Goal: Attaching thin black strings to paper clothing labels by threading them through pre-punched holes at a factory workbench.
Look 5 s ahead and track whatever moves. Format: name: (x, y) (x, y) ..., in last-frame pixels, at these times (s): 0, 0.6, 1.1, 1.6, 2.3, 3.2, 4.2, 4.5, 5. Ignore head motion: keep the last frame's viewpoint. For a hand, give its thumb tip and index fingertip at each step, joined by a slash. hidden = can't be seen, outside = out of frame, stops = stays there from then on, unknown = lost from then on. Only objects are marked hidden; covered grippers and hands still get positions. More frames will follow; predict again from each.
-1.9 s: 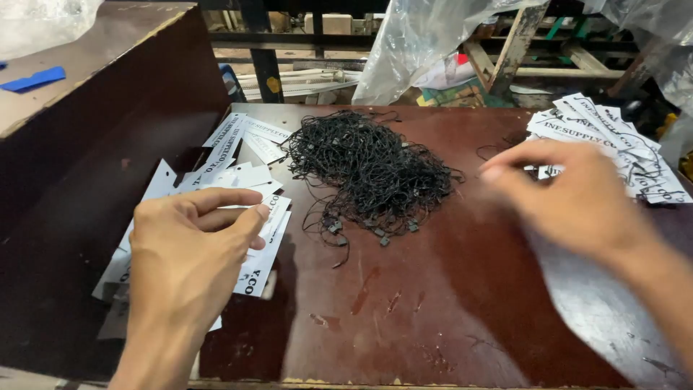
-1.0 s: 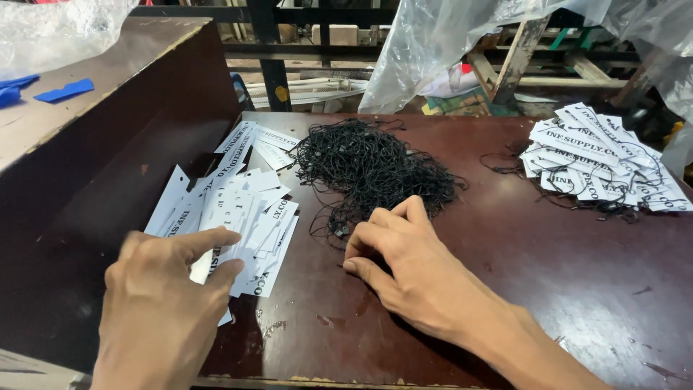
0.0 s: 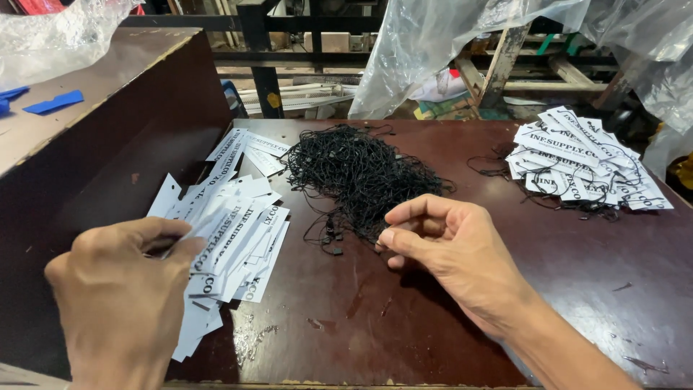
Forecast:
white printed paper label: (189, 238) (187, 251) (183, 261) (208, 215) (346, 234) (362, 274) (383, 299) (367, 292) (384, 300)
thin black string: (377, 245) (370, 253) (368, 254) (367, 249) (383, 224) (389, 235) (395, 243) (390, 240) (396, 244)
left hand: (199, 241)/(189, 233) (222, 254)/(190, 220) (212, 238)/(185, 223) (235, 201)/(226, 205) (366, 195)/(360, 189) (384, 221)/(384, 231) (391, 260)/(400, 221) (386, 250)/(393, 247) (391, 232)/(394, 221)
right hand: (383, 236)/(388, 223) (372, 249)/(372, 233) (372, 252)/(370, 236) (370, 246)/(370, 245) (386, 214)/(385, 219) (379, 232)/(374, 234) (396, 235)/(385, 249) (396, 236)/(379, 233) (396, 244)/(383, 250)

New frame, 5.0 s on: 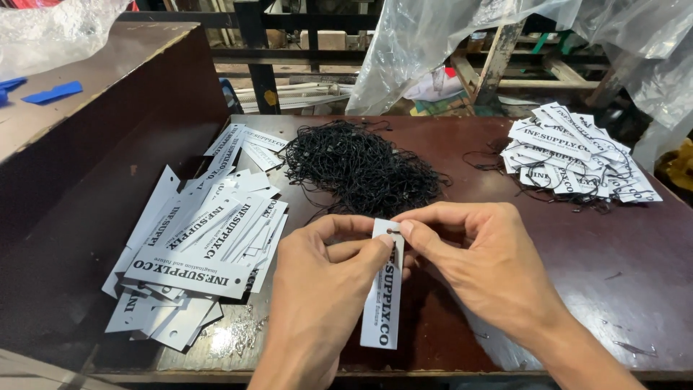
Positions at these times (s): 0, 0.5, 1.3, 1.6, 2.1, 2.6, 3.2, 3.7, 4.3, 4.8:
white printed paper label: (383, 285) (386, 290) (400, 304) (405, 293) (401, 284) (399, 289) (386, 284) (382, 268) (382, 204) (441, 196)
thin black string: (394, 233) (390, 237) (396, 244) (400, 238) (404, 232) (401, 233) (427, 229) (444, 233) (438, 225) (445, 192)
left hand: (390, 218)/(392, 208) (369, 201)/(365, 188) (304, 190)/(287, 169) (304, 189)/(296, 182) (340, 214)/(343, 221) (398, 249)/(393, 244) (377, 241)/(372, 237) (365, 229)/(358, 226) (365, 186)/(356, 188) (429, 172)/(420, 176)
right hand: (394, 232)/(381, 239) (393, 233)/(385, 253) (401, 238)/(398, 263) (408, 231)/(398, 248) (409, 225)/(393, 233) (410, 221)/(393, 228) (465, 236)/(445, 241) (489, 244)/(468, 250) (508, 253)/(488, 259) (475, 218)/(453, 220)

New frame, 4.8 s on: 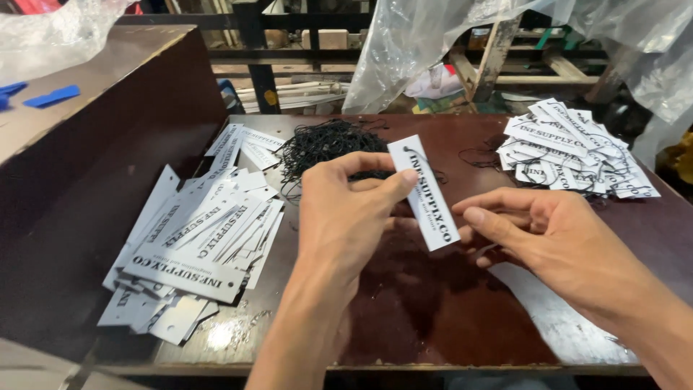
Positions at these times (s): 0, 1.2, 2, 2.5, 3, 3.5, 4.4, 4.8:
white printed paper label: (423, 193) (574, 112) (566, 128) stops
white printed paper label: hidden hidden hidden hidden hidden (185, 191) (217, 214) (298, 225)
thin black string: hidden hidden (301, 227) (301, 227) (295, 228) (355, 223) (466, 211) (439, 237)
left hand: (417, 170)/(408, 173) (339, 202)/(336, 190) (220, 228)/(205, 204) (191, 225)/(203, 214) (185, 212)/(196, 192) (172, 204)/(178, 175) (232, 205)/(238, 207) (319, 223)/(315, 232)
right hand: (464, 215)/(444, 217) (605, 123)/(603, 124) (429, 215)/(423, 213) (303, 226)/(301, 222) (296, 230)/(306, 236) (358, 219)/(361, 224) (485, 210)/(481, 202) (450, 245)/(443, 236)

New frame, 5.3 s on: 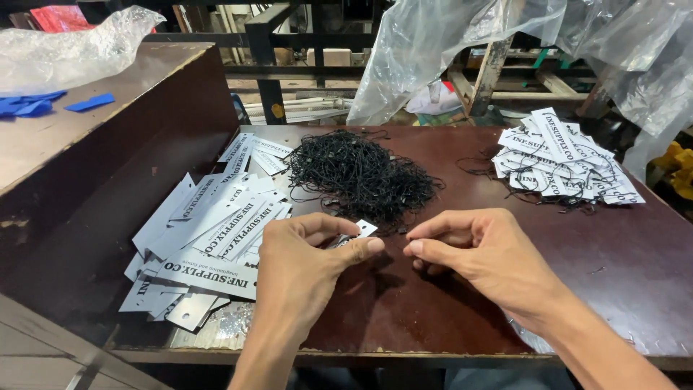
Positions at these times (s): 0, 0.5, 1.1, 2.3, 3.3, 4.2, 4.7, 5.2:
white printed paper label: (349, 241) (369, 269) (368, 286) (376, 291) (366, 299) (377, 267) (375, 243) (356, 225)
thin black string: (403, 241) (402, 240) (403, 245) (396, 241) (380, 241) (372, 219) (380, 206) (380, 199)
left hand: (387, 239)/(364, 239) (391, 241)/(383, 233) (392, 251)/(384, 235) (385, 257)/(395, 255) (370, 245)/(372, 262) (388, 246)/(393, 206) (371, 213)/(380, 204) (351, 195)/(347, 176)
right hand: (408, 249)/(405, 247) (404, 245)/(399, 252) (396, 250)/(390, 256) (396, 258)/(384, 251) (369, 249)/(367, 248) (368, 227)/(366, 225) (396, 214)/(396, 208) (419, 216)/(422, 218)

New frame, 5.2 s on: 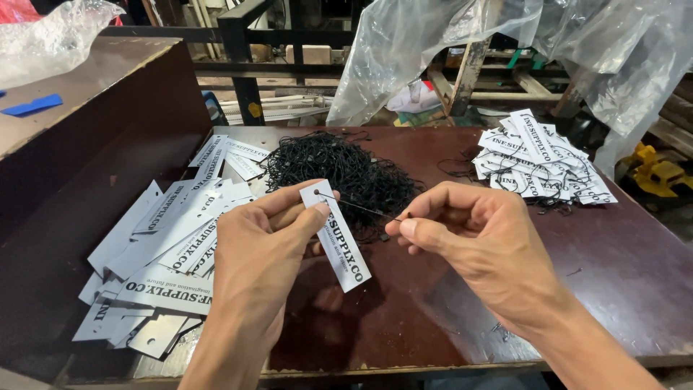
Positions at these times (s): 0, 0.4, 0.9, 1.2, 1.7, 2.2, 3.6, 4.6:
white printed paper label: (336, 236) (329, 217) (312, 202) (299, 220) (290, 191) (268, 238) (238, 259) (251, 219)
thin black string: (361, 207) (365, 195) (366, 181) (361, 193) (367, 180) (340, 219) (282, 209) (330, 180)
left hand: (330, 205)/(325, 184) (322, 183)/(325, 164) (305, 172)/(305, 153) (297, 186)/(294, 168) (289, 161)/(276, 140) (274, 189)/(282, 189) (253, 212)/(258, 208) (256, 177)/(259, 168)
right hand: (402, 225)/(404, 227) (416, 222)/(419, 220) (441, 209)/(443, 204) (442, 214)/(444, 211) (439, 209)/(439, 206) (421, 241)/(420, 238) (307, 208)/(305, 201) (388, 162)/(391, 155)

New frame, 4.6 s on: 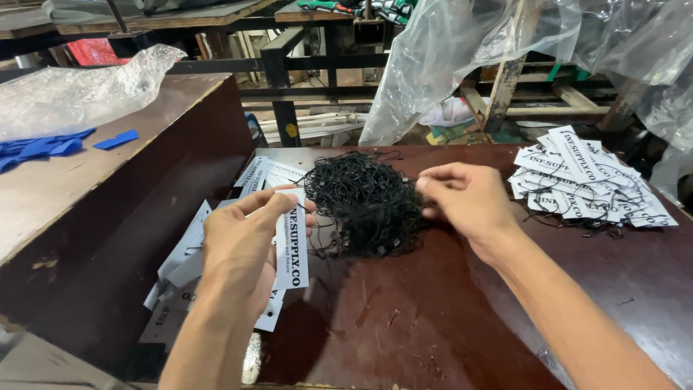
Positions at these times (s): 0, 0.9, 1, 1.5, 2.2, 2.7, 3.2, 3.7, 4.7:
white printed paper label: (290, 238) (321, 247) (318, 247) (333, 254) (356, 248) (362, 237) (365, 244) (444, 234) (632, 200)
thin black string: (363, 200) (338, 212) (342, 214) (372, 218) (371, 213) (389, 223) (407, 246) (456, 217) hidden
left hand: (296, 201)/(298, 191) (324, 205)/(330, 197) (323, 205)/(331, 197) (350, 204)/(360, 192) (367, 205)/(371, 201) (365, 191)/(370, 190) (373, 200)/(376, 188) (439, 186)/(435, 174) (310, 225)/(319, 223)
right hand: (420, 184)/(422, 176) (345, 212)/(341, 216) (351, 205)/(340, 215) (377, 213)/(372, 197) (363, 215)/(351, 215) (402, 246)/(398, 236) (444, 291)/(441, 285) (466, 254)/(453, 263) (659, 202)/(661, 202)

